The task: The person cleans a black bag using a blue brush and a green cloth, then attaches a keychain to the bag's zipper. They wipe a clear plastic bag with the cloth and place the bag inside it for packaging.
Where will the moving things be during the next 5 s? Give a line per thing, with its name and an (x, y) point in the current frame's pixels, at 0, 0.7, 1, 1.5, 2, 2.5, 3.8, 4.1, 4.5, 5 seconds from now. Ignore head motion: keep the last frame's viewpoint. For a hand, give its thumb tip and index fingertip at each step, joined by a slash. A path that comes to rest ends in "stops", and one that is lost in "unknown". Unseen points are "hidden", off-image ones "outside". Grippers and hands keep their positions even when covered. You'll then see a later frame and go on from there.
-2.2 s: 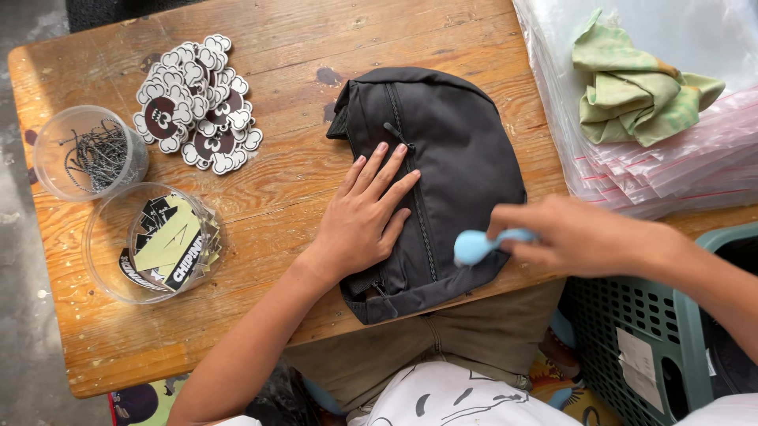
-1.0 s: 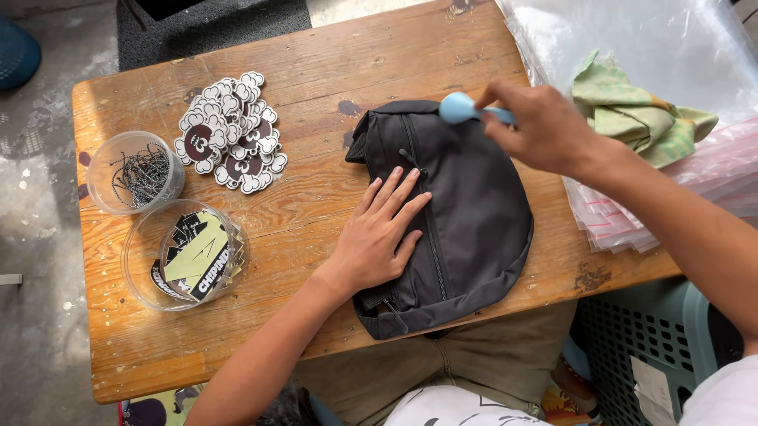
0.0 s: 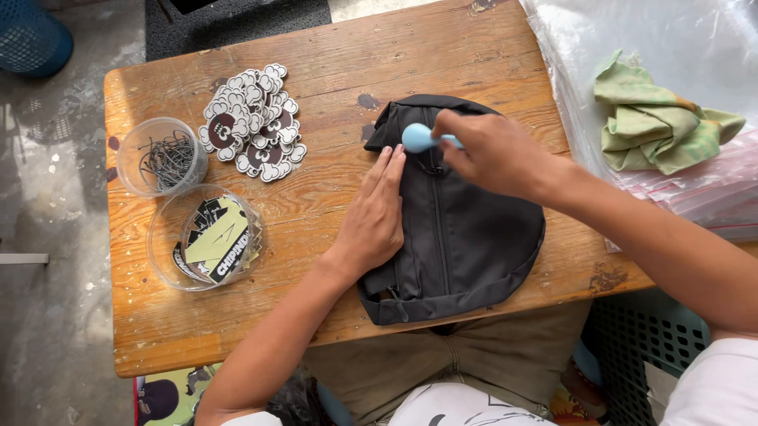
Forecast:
light blue brush: (442, 140) (477, 217) (466, 119) (483, 249) (492, 113) (463, 120) (509, 122) (497, 124) (540, 225) (439, 203)
left hand: (392, 199)/(404, 153) (395, 207)/(421, 167) (395, 207)/(424, 170) (395, 209)/(423, 169) (396, 210)/(423, 168) (398, 210)/(424, 168) (397, 210)/(423, 168) (397, 211)/(423, 168) (397, 213)/(422, 168) (367, 179)/(379, 150)
right hand: (447, 154)/(438, 137) (493, 224)/(472, 200) (476, 124)/(468, 111) (492, 263)/(486, 252) (490, 124)/(492, 114) (473, 135)/(468, 126) (513, 139)/(510, 123) (502, 134)/(498, 121) (544, 239)/(542, 226) (434, 225)/(450, 202)

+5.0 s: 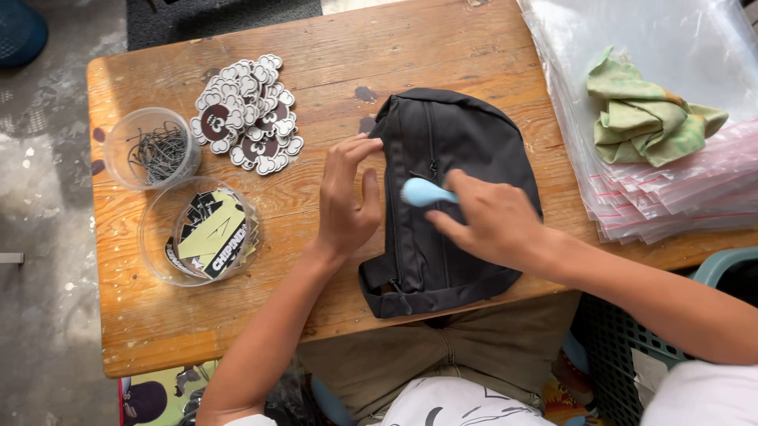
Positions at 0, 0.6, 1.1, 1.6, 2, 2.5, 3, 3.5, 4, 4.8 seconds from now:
black zippered bag: (456, 199) (461, 189) (470, 180) (448, 179) stops
light blue brush: (441, 195) (403, 153) (512, 90) (484, 171) (464, 220) (583, 183) (719, 101) hidden hidden hidden
left hand: (369, 170)/(382, 141) (347, 176)/(363, 172) (389, 187)/(398, 169) (413, 207)/(429, 189) (409, 207)/(429, 192) (420, 207)/(439, 189) (430, 204)/(450, 187) (379, 214)/(390, 198) (184, 212)/(148, 179) (205, 208)/(175, 178)
right hand: (436, 217)/(451, 194) (413, 187)/(423, 165) (501, 140)/(519, 127) (493, 187)/(490, 166) (478, 244)/(465, 229) (589, 203)/(583, 193) (729, 133)/(729, 112) (603, 95)/(616, 72) (255, 188)/(257, 173) (159, 139)/(173, 146)

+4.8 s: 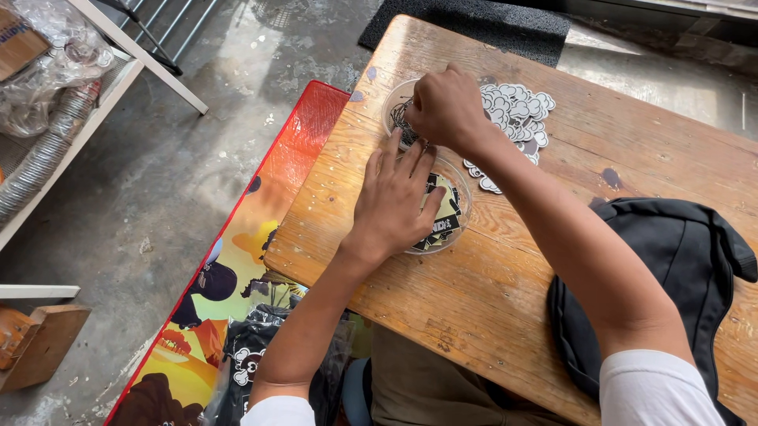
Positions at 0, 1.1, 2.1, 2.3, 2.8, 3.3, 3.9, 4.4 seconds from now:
skull and crossbones keychain tag: hidden (479, 126) (660, 353) (701, 388) (657, 411) (655, 377) (670, 389) (673, 390)
metal ball chain: hidden hidden (746, 339) outside (727, 390) (739, 365) (733, 380) (733, 380)
left hand: (443, 188)/(433, 148) (449, 191)/(440, 145) (687, 330)/(683, 331) (752, 377)/(729, 373) (710, 392)/(690, 398) (696, 345)/(673, 365) (696, 360)/(678, 363) (700, 363)/(684, 367)
right hand: (419, 104)/(427, 116) (467, 157)/(502, 133) outside/(749, 385) outside (753, 392)/(753, 359) outside/(757, 374) (705, 394)/(696, 385) (705, 396)/(698, 387)

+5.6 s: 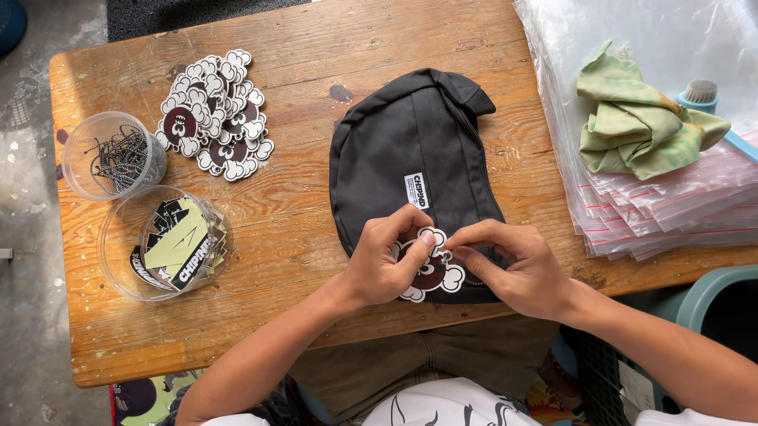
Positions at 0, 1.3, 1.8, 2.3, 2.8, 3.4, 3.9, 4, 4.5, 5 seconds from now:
skull and crossbones keychain tag: (428, 269) (449, 252) (477, 255) (464, 248) (467, 250) (465, 252) (472, 245) stops
metal ball chain: (448, 247) (498, 253) (497, 247) (496, 243) (496, 243) (508, 240) (508, 228) (504, 228) (499, 258) (481, 274)
left hand: (430, 234)/(434, 239) (466, 231)/(460, 230) (494, 260)/(520, 225) (473, 252)/(505, 223) (504, 261)/(504, 239) (504, 242)/(486, 252) (507, 240)/(506, 218) (507, 240)/(510, 198) (509, 241)/(510, 232) (506, 233)/(501, 235)
right hand: (463, 250)/(450, 245) (526, 258)/(533, 256) (513, 240)/(511, 240) (516, 239)/(508, 236) (514, 244)/(504, 235) (538, 237)/(524, 226) (540, 239)/(528, 230) (537, 238)/(522, 234) (519, 238)/(509, 234) (488, 291)/(499, 295)

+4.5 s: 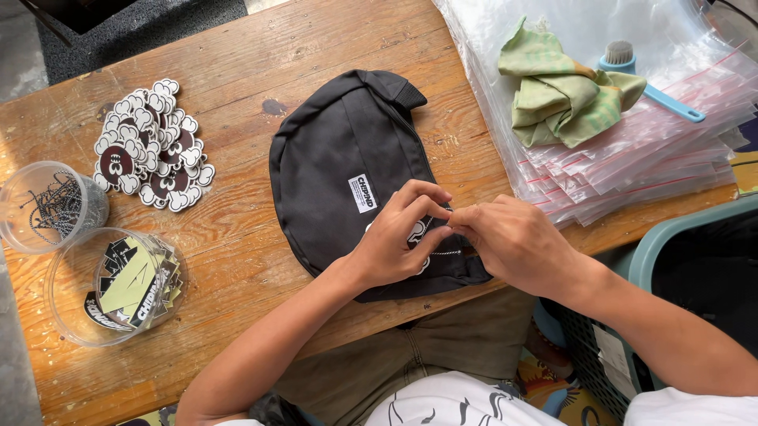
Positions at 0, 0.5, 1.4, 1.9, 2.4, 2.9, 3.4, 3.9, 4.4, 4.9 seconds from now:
metal ball chain: (443, 246) (428, 265) (418, 301) stops
left hand: (451, 228)/(450, 218) (446, 220)/(442, 223) (454, 243)/(453, 246) (445, 246)/(443, 248) (444, 240)/(446, 243) (442, 231)/(446, 234) (446, 227)/(452, 226) (444, 227)/(454, 229) (445, 229)/(451, 231) (447, 235)/(449, 237)
right hand: (459, 224)/(449, 221) (436, 280)/(449, 283) (472, 250)/(481, 239) (465, 260)/(459, 241) (461, 244)/(463, 243) (460, 240)/(459, 244) (461, 242)/(468, 242) (467, 242)/(466, 241) (473, 229)/(484, 239) (464, 224)/(478, 232)

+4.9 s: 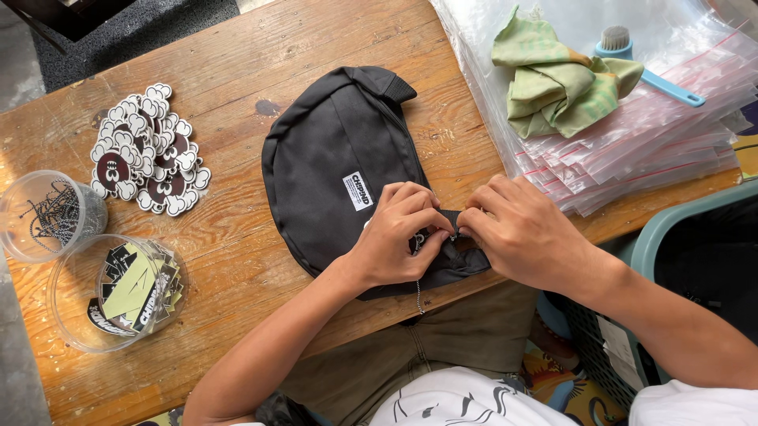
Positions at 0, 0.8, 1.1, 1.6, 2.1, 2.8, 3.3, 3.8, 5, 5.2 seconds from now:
metal ball chain: (418, 292) (419, 294) (419, 294) (418, 295) (419, 294) (421, 294) (422, 292) (418, 271) (429, 236) (435, 227)
left hand: (445, 230)/(447, 232) (450, 233)/(449, 235) (451, 236)/(453, 231) (441, 237)/(442, 237) (448, 237)/(445, 234) (452, 236)/(442, 238) (452, 233)/(448, 233) (425, 207)/(451, 206) (415, 211)/(446, 201) (414, 227)/(441, 210)
right hand: (461, 219)/(476, 226) (461, 220)/(471, 228) (459, 219)/(466, 227) (459, 220)/(463, 227) (455, 221)/(458, 226) (460, 243)/(466, 236) (458, 246)/(471, 250) (464, 234)/(470, 248) (445, 226)/(441, 229) (456, 215)/(448, 222)

